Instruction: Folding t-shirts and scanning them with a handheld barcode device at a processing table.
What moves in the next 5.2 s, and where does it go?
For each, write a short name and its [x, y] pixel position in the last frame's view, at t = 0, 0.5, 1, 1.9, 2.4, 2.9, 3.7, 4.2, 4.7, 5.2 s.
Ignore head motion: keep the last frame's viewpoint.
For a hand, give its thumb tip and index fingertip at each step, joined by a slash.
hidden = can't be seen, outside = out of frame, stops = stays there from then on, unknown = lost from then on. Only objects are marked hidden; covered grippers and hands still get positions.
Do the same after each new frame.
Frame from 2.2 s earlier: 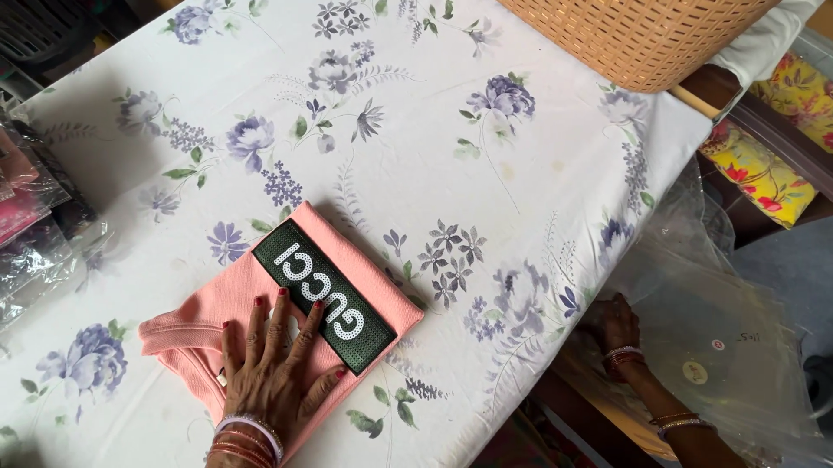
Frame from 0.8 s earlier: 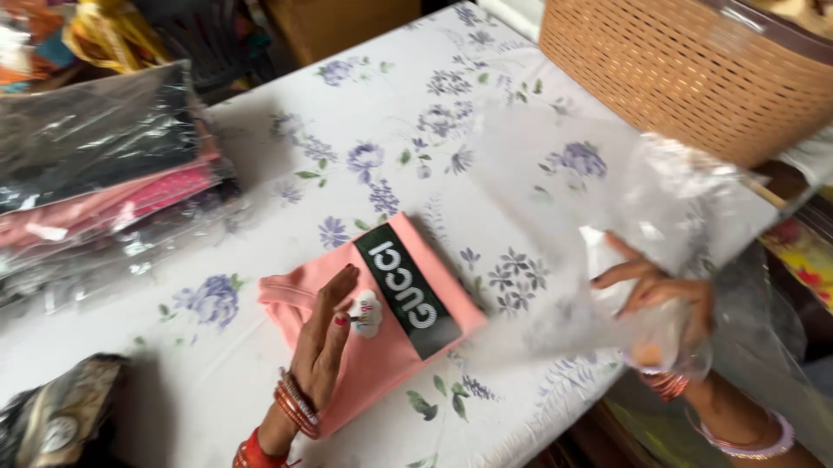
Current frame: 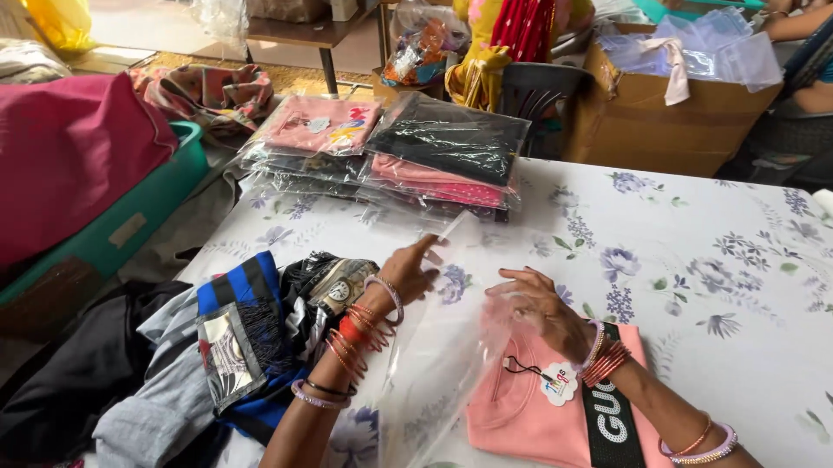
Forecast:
pink Gucci t-shirt: [560, 393] [560, 393] [560, 393] [578, 390] [638, 392] [645, 398] [658, 393] [651, 403] [669, 411] [676, 411]
clear plastic bag: [449, 344] [408, 313] [409, 305] [404, 263] [437, 291] [437, 291] [437, 291] [426, 330] [444, 335] [460, 337]
left hand: [431, 279]/[440, 235] [374, 246]/[391, 189] [478, 343]/[469, 277] [527, 319]/[531, 304] [563, 357]/[550, 339] [568, 377]/[558, 356] outside/[649, 429] [500, 412]/[496, 346] [503, 399]/[503, 353] [504, 419]/[507, 386]
right hand: [521, 315]/[506, 323] [506, 357]/[498, 320] [578, 365]/[585, 317] [657, 432]/[678, 393] [754, 409]/[804, 399] [665, 465]/[689, 426] [618, 466]/[649, 398] [661, 452]/[664, 418] [687, 462]/[692, 430] [694, 460]/[697, 426]

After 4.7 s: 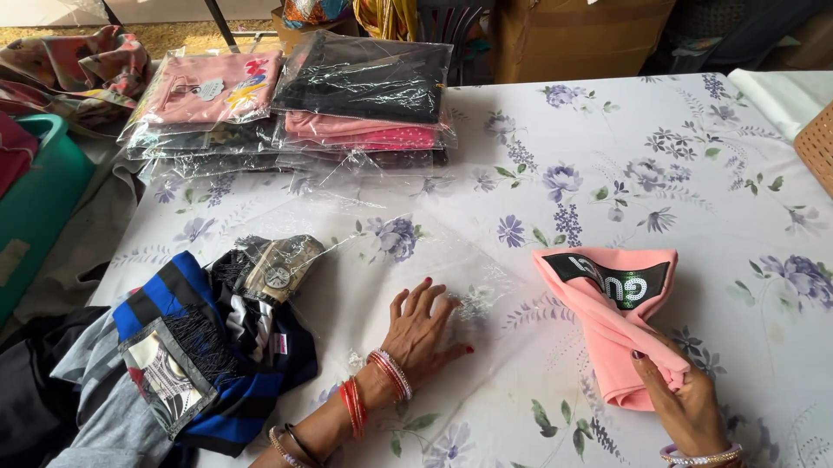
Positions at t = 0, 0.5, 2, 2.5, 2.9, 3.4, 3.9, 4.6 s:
pink Gucci t-shirt: [617, 316] [623, 315] [617, 319] [629, 318] [656, 274] [547, 302] [556, 331] [555, 347]
clear plastic bag: [391, 299] [407, 297] [432, 272] [417, 266] [410, 258] [414, 259] [410, 260] [410, 237]
left hand: [465, 343]/[458, 300] [469, 362]/[467, 330] [511, 337]/[543, 327] [493, 338]/[486, 319] [491, 338]/[484, 313] [514, 328]/[511, 306] [528, 308]/[520, 290] [474, 259]/[484, 242]
right hand: [636, 359]/[638, 329] [642, 356]/[642, 325] [661, 411]/[662, 382] [670, 354]/[669, 324] [748, 283]/[736, 250] [631, 306]/[602, 274] [630, 369]/[604, 340] [632, 384]/[607, 356]

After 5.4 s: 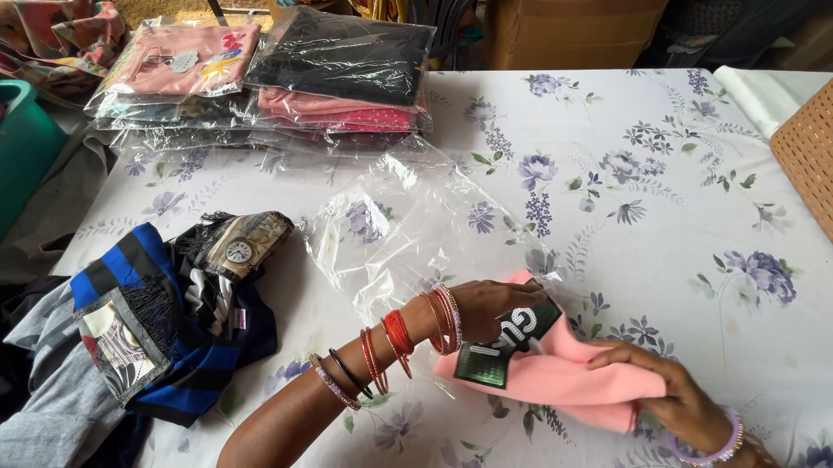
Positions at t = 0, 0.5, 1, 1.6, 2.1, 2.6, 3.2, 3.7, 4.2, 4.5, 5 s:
pink Gucci t-shirt: [553, 361] [551, 352] [481, 292] [417, 227] [432, 250] [454, 266] [453, 262] [459, 274] [469, 269] [482, 242] [492, 232]
clear plastic bag: [423, 241] [437, 248] [446, 247] [451, 256] [444, 266] [472, 281] [474, 289] [486, 300] [494, 302] [486, 273] [496, 266]
left hand: [485, 325]/[541, 293] [490, 328]/[540, 278] [545, 367]/[568, 309] [550, 349]/[586, 301] [550, 364]/[598, 321] [576, 384]/[623, 341] [532, 396]/[552, 349] [414, 396]/[421, 355] [431, 345]/[422, 291] [396, 280]/[392, 249] [421, 314]/[420, 254]
right hand: [631, 400]/[601, 370] [606, 389]/[586, 361] [547, 355]/[536, 323] [459, 281]/[454, 249] [508, 287]/[494, 252] [522, 289]/[503, 247] [444, 318]/[431, 267] [642, 375]/[628, 338] [557, 263]/[559, 232] [566, 292]/[570, 257] [581, 307]/[566, 261]

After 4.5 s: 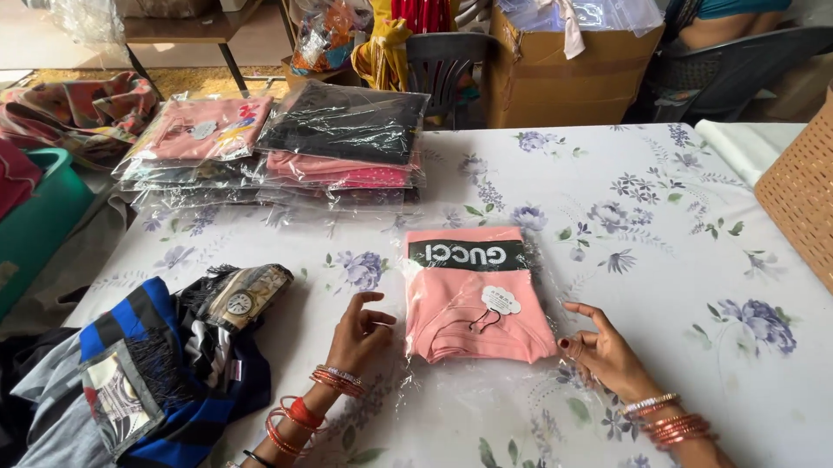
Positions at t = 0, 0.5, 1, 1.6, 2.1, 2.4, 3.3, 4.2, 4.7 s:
pink Gucci t-shirt: [474, 294] [482, 285] [455, 286] [460, 277] [469, 282] [464, 292] [457, 292] [506, 163] [468, 155]
clear plastic bag: [479, 325] [487, 319] [470, 316] [466, 283] [476, 289] [471, 299] [462, 299] [509, 166] [471, 159]
left hand: [390, 332]/[387, 301] [413, 368]/[413, 306] [389, 342]/[389, 302] [378, 313]/[379, 295] [373, 312]/[397, 326] [401, 310]/[397, 281] [395, 324]/[392, 252] [443, 332]/[463, 302] [450, 326]/[468, 307]
right hand: [561, 344]/[564, 308] [577, 360]/[560, 312] [582, 380]/[577, 305] [572, 336]/[560, 315] [566, 339]/[567, 320] [574, 357]/[563, 336] [530, 292]/[538, 268] [511, 191]/[547, 191] [464, 183]/[497, 179]

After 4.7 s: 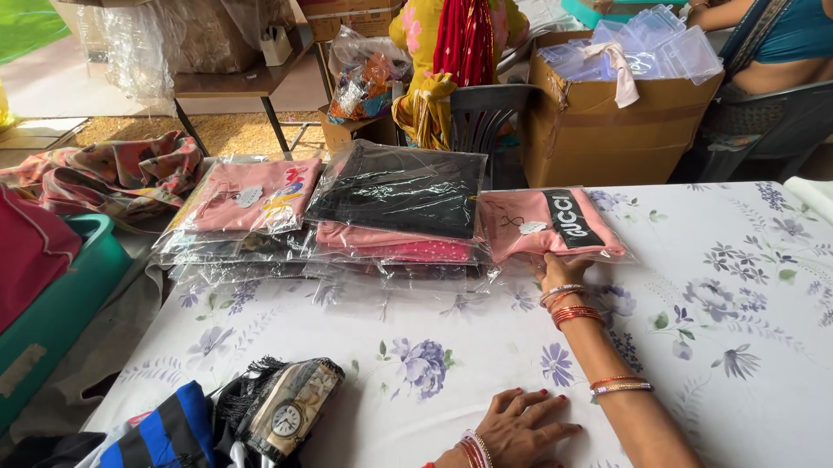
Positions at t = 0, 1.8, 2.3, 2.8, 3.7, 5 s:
blue and black striped t-shirt: [163, 436] [163, 436] [163, 436] [281, 438] [362, 414] [516, 359]
right hand: [545, 256]/[582, 249] outside/[523, 458] outside [324, 415]/[319, 418] [435, 444]/[434, 401] [681, 320]/[662, 286]

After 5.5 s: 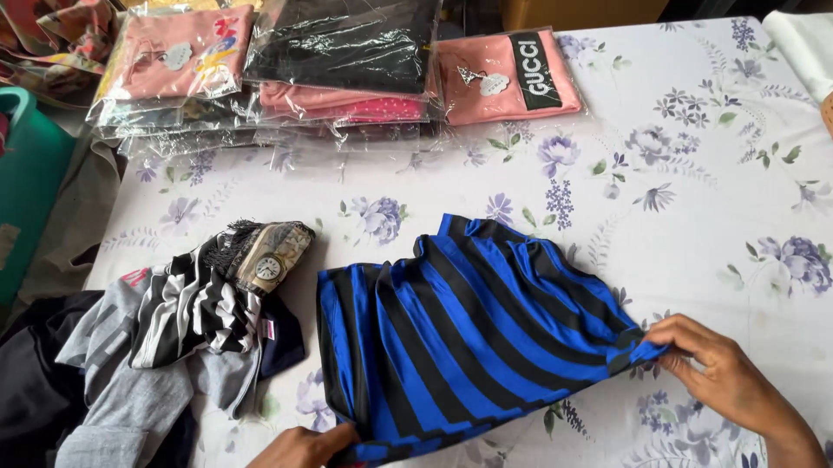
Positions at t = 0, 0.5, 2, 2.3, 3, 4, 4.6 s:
blue and black striped t-shirt: [469, 338] [480, 330] [558, 407] [532, 376] [497, 278] [489, 295] [486, 293]
left hand: [342, 454]/[354, 440] outside [263, 447]/[266, 399] [267, 308]/[264, 249] [398, 283]/[397, 250] [370, 411]/[367, 410] [482, 362]/[474, 303]
right hand: [653, 360]/[650, 343] [447, 227]/[425, 217] unknown

